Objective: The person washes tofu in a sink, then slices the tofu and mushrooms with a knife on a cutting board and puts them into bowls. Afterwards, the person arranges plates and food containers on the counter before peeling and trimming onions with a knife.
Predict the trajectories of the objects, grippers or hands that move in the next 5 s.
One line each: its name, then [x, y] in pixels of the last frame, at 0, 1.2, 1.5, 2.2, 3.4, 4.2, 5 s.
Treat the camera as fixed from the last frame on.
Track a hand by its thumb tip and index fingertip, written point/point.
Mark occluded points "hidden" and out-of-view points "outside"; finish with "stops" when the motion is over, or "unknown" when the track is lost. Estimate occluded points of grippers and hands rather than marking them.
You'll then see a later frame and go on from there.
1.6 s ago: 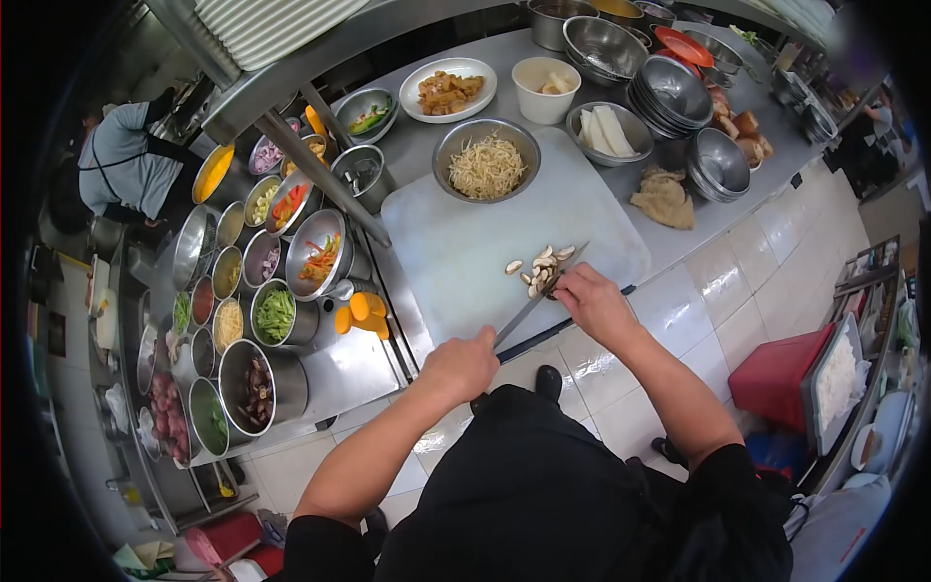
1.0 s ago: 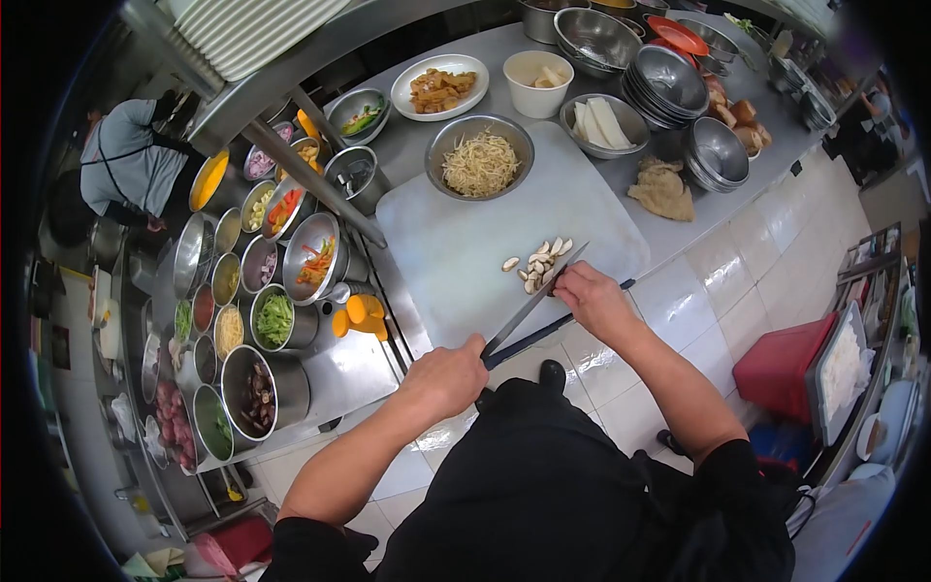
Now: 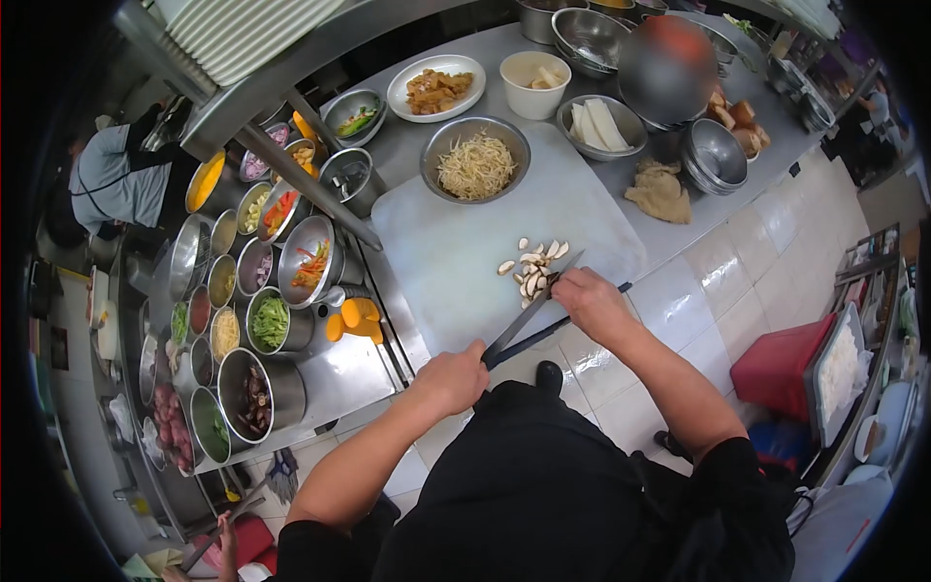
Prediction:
yellow-handled knife: [521, 317] [492, 346] [539, 330] [400, 376] [349, 431] [392, 398] [376, 384]
sliced mushrooms: [535, 269] [522, 262] [571, 244] [471, 168] stops
left hand: [482, 367]/[472, 356] [478, 368]/[483, 375] [529, 349]/[528, 355] [387, 410]/[396, 415] [333, 438]/[336, 455] [494, 388]/[480, 376] [399, 410]/[372, 393]
right hand: [562, 296]/[560, 293] [505, 282]/[515, 246] [556, 242]/[555, 228] [449, 121]/[452, 115] [639, 199]/[654, 169] [662, 232]/[660, 211] [513, 231]/[522, 225]

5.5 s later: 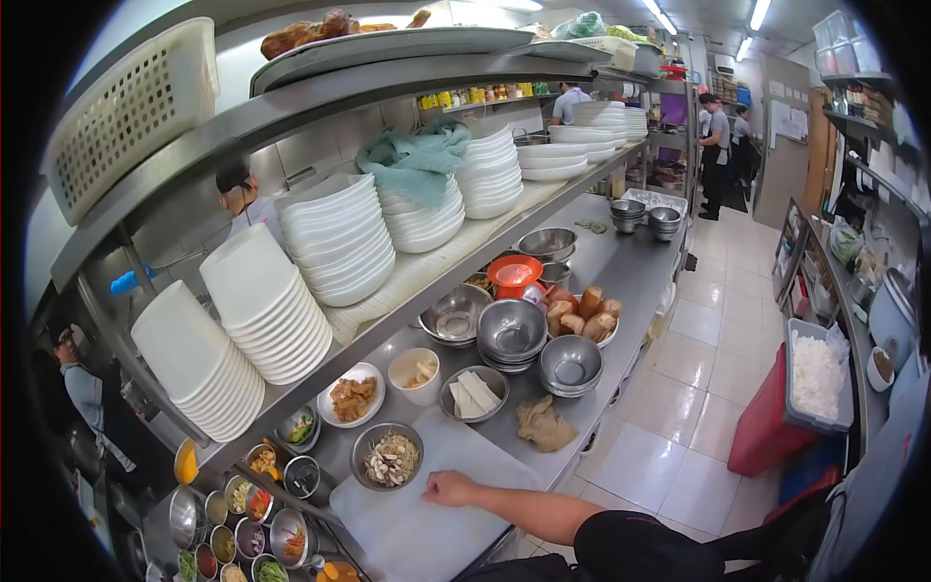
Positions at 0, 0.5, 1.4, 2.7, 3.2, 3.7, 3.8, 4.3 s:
steel bowl of bean sprouts: [387, 457] [387, 457] [387, 457] [387, 457] [387, 457] [402, 469] [406, 477] [410, 477]
steel colander: hidden hidden [141, 529] [174, 517] [162, 513] [250, 569] [292, 554] [375, 458]
pale cooked chicken slices: hidden hidden hidden [194, 519] [168, 515] [275, 568] [323, 557] [394, 478]

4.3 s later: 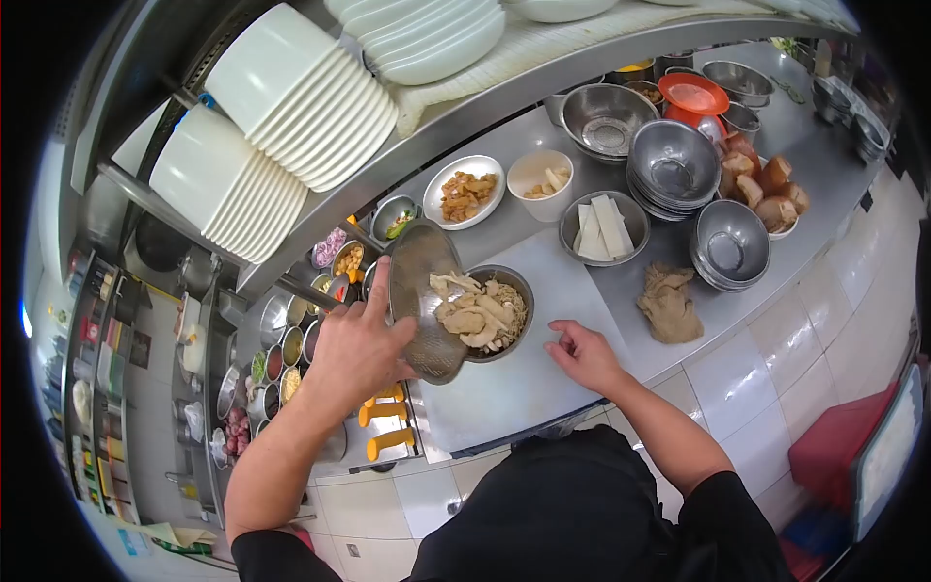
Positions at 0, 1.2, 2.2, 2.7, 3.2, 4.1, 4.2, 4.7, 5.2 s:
steel colander: [426, 300] [223, 357] [264, 319] stops
tan wiping cloth: [669, 304] [669, 304] [669, 304] [663, 283] [693, 312] [463, 401] [459, 423] [660, 330] [660, 330]
white plate of fried food: [464, 192] [464, 192] [464, 192] [464, 192] [464, 192] [464, 192] [464, 192] [464, 192] [481, 210]
left hand: [406, 371]/[394, 336] [225, 373]/[221, 377] [212, 407]/[216, 399] [271, 460]/[273, 435] [424, 470]/[431, 451] [381, 491]/[393, 468] [385, 492]/[398, 469] [397, 445]/[403, 428] [471, 230]/[463, 228]
right hand: [550, 349]/[554, 330] [555, 348]/[570, 335] [569, 357]/[603, 339] [646, 300]/[665, 268] [688, 326]/[694, 302] [460, 430]/[456, 418] [463, 448]/[452, 434] [612, 318]/[611, 277] [558, 204]/[559, 198]

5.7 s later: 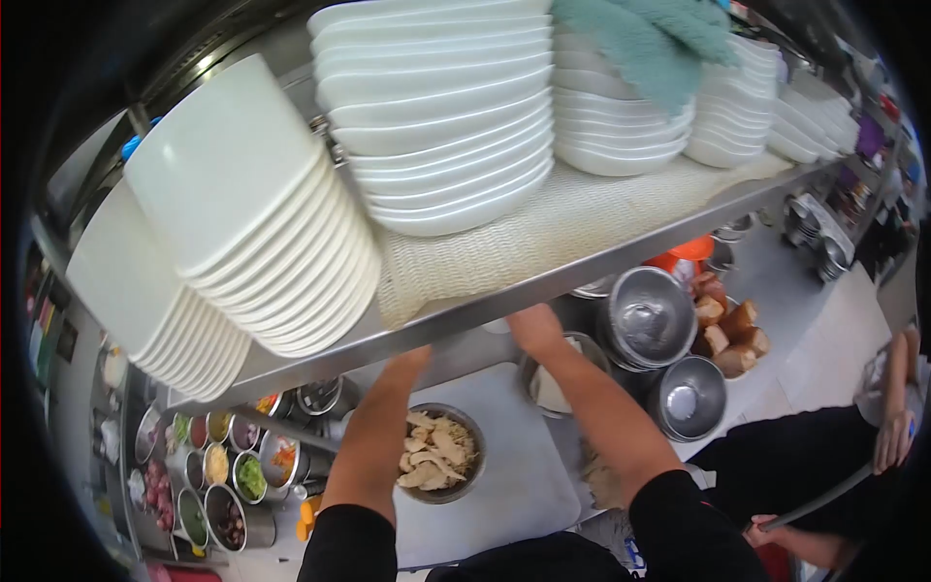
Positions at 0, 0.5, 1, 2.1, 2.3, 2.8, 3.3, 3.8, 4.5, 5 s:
steel bowl of bean sprouts: [438, 453] [438, 453] [438, 453] [433, 461] [434, 465] [490, 484] [709, 401] [787, 298] [779, 240] [760, 192]
pale cooked chicken slices: [433, 453] [433, 453] [433, 453] [434, 459] [435, 463] [486, 481] [704, 399] [784, 296] [778, 241] [760, 192]
white paper tub of food: [498, 324] [495, 294] stops
steel bowl of tofu: [557, 381] [557, 381] [566, 372] [550, 438] [623, 418] [798, 332] [798, 324] [794, 277] [769, 207] [766, 200]
left hand: [422, 331]/[422, 316] [386, 369]/[373, 352] [381, 522]/[349, 493] [416, 485]/[414, 469] [416, 488]/[413, 469] [470, 515]/[450, 486] [663, 447]/[650, 411] [766, 310]/[751, 294] [764, 256]/[756, 255] [757, 219]/[748, 223]
right hand: [511, 314]/[511, 315] [556, 393]/[568, 371] [593, 398]/[600, 399] [608, 448]/[601, 448] [680, 432]/[672, 432] [818, 361]/[811, 359] [815, 340]/[810, 340] [808, 294]/[803, 295] [770, 217]/[766, 220] [759, 206]/[755, 212]

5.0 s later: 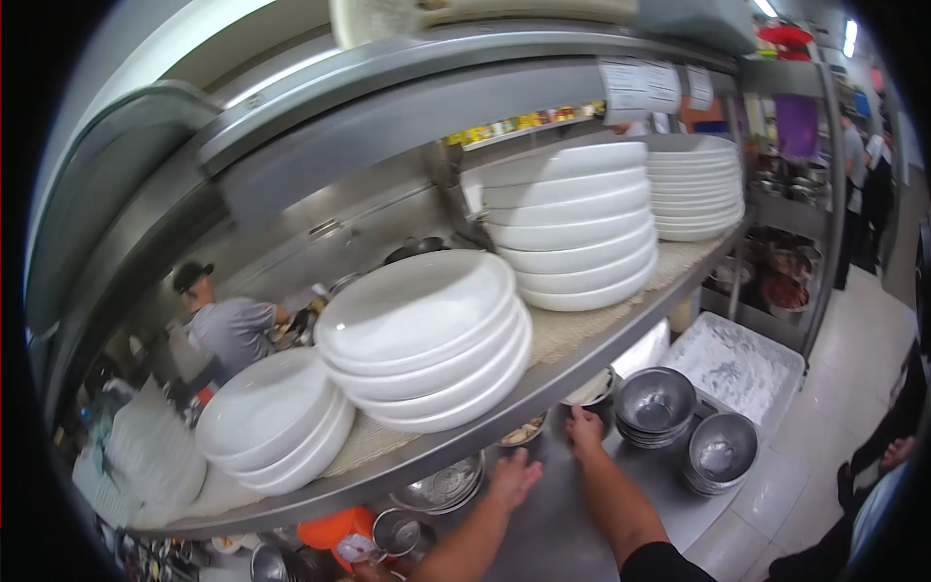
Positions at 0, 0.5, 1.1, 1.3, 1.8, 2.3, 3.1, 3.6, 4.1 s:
empty white plate: [415, 306] [425, 296] [397, 269] [406, 364] [572, 501] [557, 464] stops
paper order ticket: [700, 87] [700, 87] [700, 87] [700, 87] [700, 87] [700, 87] [700, 87] [700, 87] [729, 93]
left hand: [526, 454]/[525, 454] [384, 420]/[373, 378] [322, 417]/[272, 387] outside/[218, 567] [557, 547]/[552, 531] [539, 527]/[539, 515] outside outside/[524, 568] outside/[516, 570]
right hand: [574, 406]/[573, 413] [575, 509]/[576, 512] [570, 553]/[571, 556] [567, 555]/[569, 558] outside outside [732, 463]/[745, 451] [732, 91]/[723, 110] [730, 99]/[717, 95]

